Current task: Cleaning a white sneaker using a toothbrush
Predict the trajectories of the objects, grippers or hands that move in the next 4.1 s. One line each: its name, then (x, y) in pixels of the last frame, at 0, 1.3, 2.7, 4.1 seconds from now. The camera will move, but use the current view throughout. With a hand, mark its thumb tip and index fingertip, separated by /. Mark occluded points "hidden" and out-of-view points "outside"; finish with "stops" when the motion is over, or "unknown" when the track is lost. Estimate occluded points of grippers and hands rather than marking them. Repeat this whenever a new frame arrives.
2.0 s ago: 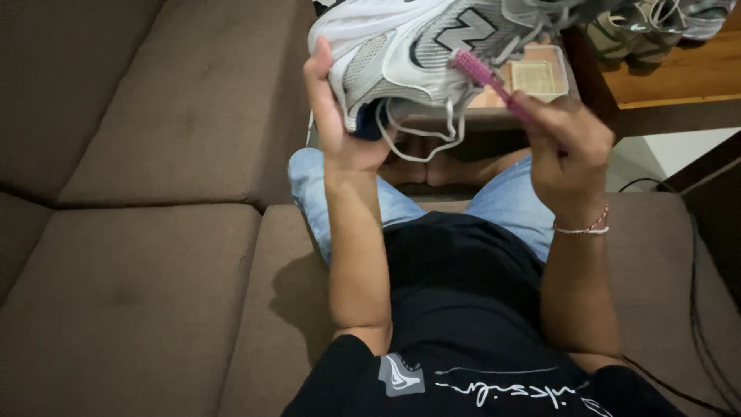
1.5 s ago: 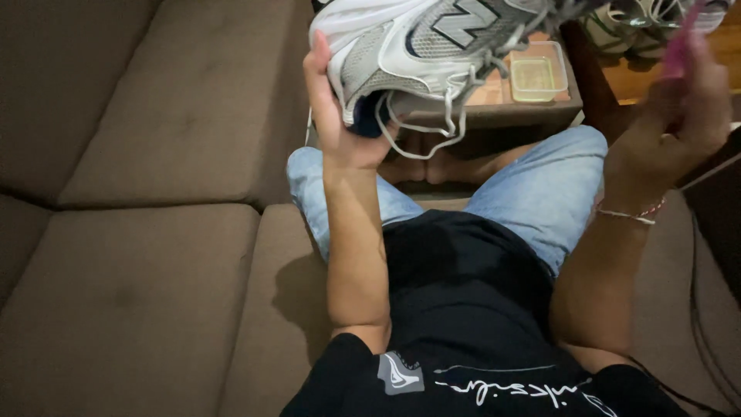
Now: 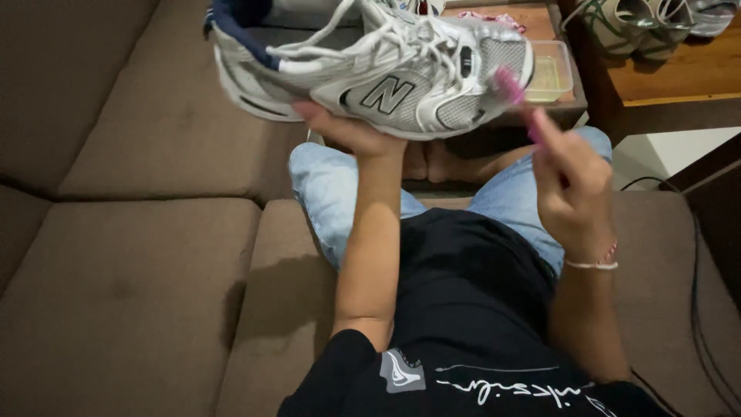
white and grey sneaker: (373, 72) (388, 78) (386, 70) (381, 61)
pink toothbrush: (523, 109) (485, 143) (473, 156) (538, 133)
left hand: (326, 108)/(347, 50) (316, 150)/(299, 82) (318, 109)/(315, 77) (302, 123)/(287, 99)
right hand: (539, 148)/(538, 113) (501, 170)/(495, 141) (492, 186)/(482, 160) (550, 163)/(547, 134)

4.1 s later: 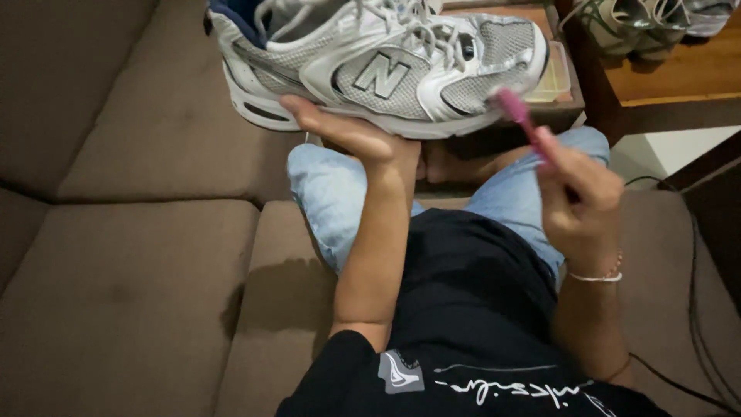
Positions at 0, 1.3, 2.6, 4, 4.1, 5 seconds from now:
white and grey sneaker: (376, 64) (350, 85) (372, 84) (422, 67) (466, 67) (504, 86)
pink toothbrush: (533, 133) (529, 117) (508, 130) (511, 115) (511, 131) (575, 87)
left hand: (298, 125)/(284, 102) (276, 147)/(246, 72) (318, 156)/(295, 80) (373, 74)/(399, 52) (391, 76)/(398, 54) (449, 63)/(463, 56)
right hand: (545, 163)/(541, 134) (544, 153)/(540, 118) (518, 168)/(519, 134) (524, 152)/(523, 120) (530, 155)/(526, 133) (585, 116)/(587, 84)

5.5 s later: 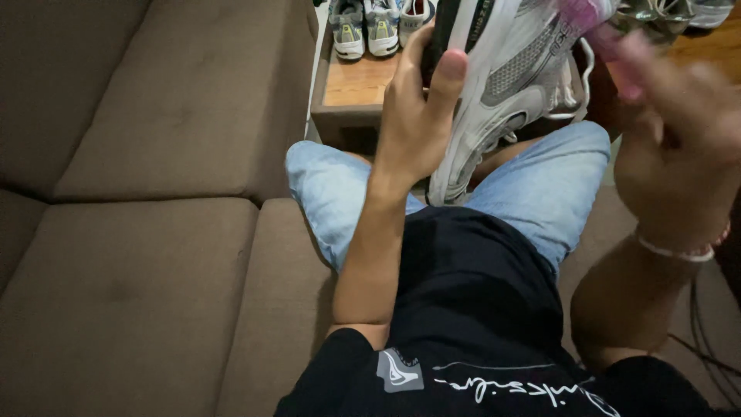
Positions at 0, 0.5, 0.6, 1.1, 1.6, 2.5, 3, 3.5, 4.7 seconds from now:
white and grey sneaker: (507, 79) (496, 78) (488, 82) (472, 85) (461, 83) (455, 83) (493, 73) (493, 63) (527, 44)
pink toothbrush: (611, 56) (545, 116) (586, 66) (539, 109) (526, 123) (503, 139) (599, 52) (602, 68) (610, 99)
left hand: (452, 63)/(452, 30) (429, 48)/(453, 32) (422, 45)/(453, 47) (394, 45)/(426, 75) (373, 54)/(381, 28) (354, 46)/(373, 22) (433, 71)/(426, 16) (427, 96)/(422, 4) (468, 81)/(438, 4)
right hand: (643, 85)/(633, 36) (587, 129)/(561, 108) (608, 93)/(604, 60) (586, 127)/(558, 102) (563, 133)/(551, 118) (545, 159)/(522, 137) (624, 86)/(620, 45) (631, 102)/(626, 59) (625, 140)/(623, 101)

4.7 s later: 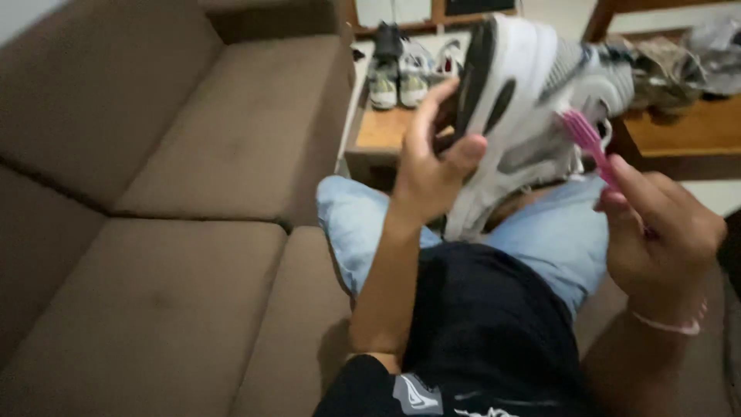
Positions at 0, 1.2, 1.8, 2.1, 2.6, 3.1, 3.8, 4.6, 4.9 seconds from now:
white and grey sneaker: (527, 116) (504, 126) (510, 122) (512, 121) (501, 122) (501, 123) (504, 125) (494, 123) (479, 125)
pink toothbrush: (600, 160) (532, 159) (509, 201) (500, 211) (513, 199) (550, 184) (523, 213) (522, 217) (516, 215)
left hand: (477, 142)/(459, 80) (456, 168)/(443, 76) (452, 163)/(440, 76) (458, 160)/(441, 75) (456, 153)/(434, 76) (449, 155)/(432, 78) (446, 154)/(435, 78) (434, 142)/(426, 75) (415, 122)/(423, 80)
right hand: (614, 194)/(611, 163) (568, 181)/(549, 163) (555, 215)/(529, 197) (551, 228)/(521, 208) (556, 222)/(535, 196) (589, 202)/(570, 187) (565, 235)/(543, 209) (566, 237)/(541, 212) (558, 234)/(538, 212)

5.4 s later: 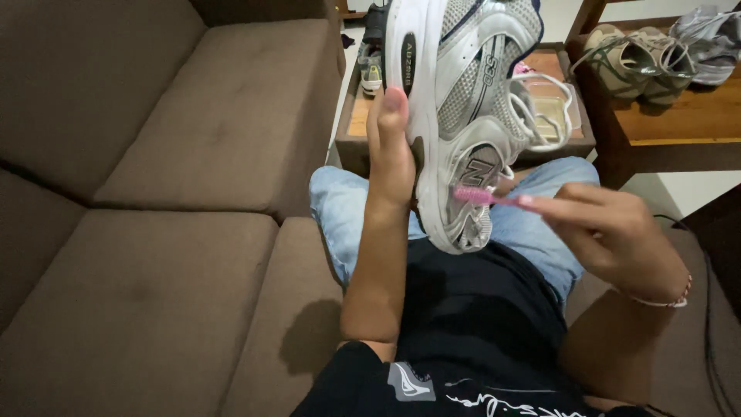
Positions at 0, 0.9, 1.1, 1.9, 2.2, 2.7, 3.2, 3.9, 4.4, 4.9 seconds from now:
white and grey sneaker: (465, 114) (483, 116) (475, 121) (460, 119) (455, 121) (452, 127) (448, 129) (445, 129) (434, 128) (444, 126)
pink toothbrush: (504, 202) (536, 140) (514, 160) (534, 161) (515, 172) (536, 168) (500, 189) (518, 168) (512, 172) (501, 186)
left hand: (393, 88)/(434, 91) (432, 107)/(421, 55) (420, 106)/(417, 63) (398, 90)/(419, 50) (386, 87)/(413, 62) (360, 87)/(394, 50) (356, 91)/(388, 51) (354, 88)/(384, 48) (339, 88)/(370, 47) (355, 88)/(388, 50)
right hand: (545, 220)/(521, 195) (573, 160)/(558, 141) (556, 178)/(533, 161) (564, 184)/(548, 160) (551, 191)/(533, 171) (566, 179)/(554, 171) (536, 208)/(522, 191) (553, 182)/(539, 168) (544, 189)/(530, 171) (537, 205)/(519, 185)

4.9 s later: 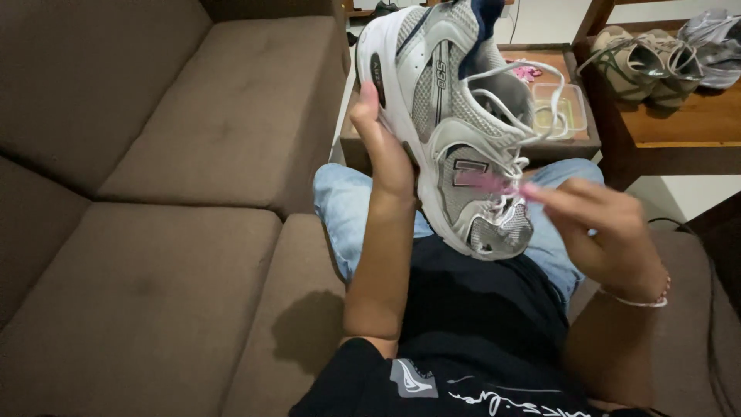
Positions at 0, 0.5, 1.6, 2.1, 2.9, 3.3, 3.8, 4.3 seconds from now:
white and grey sneaker: (452, 127) (464, 127) (496, 122) (500, 123) (453, 129) (443, 139) (446, 134) (449, 131)
pink toothbrush: (507, 188) (500, 199) (536, 163) (537, 166) (511, 178) (491, 204) (500, 195) (511, 181)
left hand: (364, 89)/(397, 51) (387, 87)/(426, 54) (459, 111)/(436, 55) (457, 110)/(442, 58) (365, 87)/(402, 54) (348, 84)/(370, 52) (350, 79)/(376, 45) (358, 83)/(389, 44)
right hand: (542, 208)/(526, 187) (538, 218)/(516, 197) (569, 186)/(553, 167) (571, 190)/(554, 173) (544, 198)/(530, 177) (533, 217)/(510, 198) (545, 209)/(521, 194) (545, 196)/(532, 179)

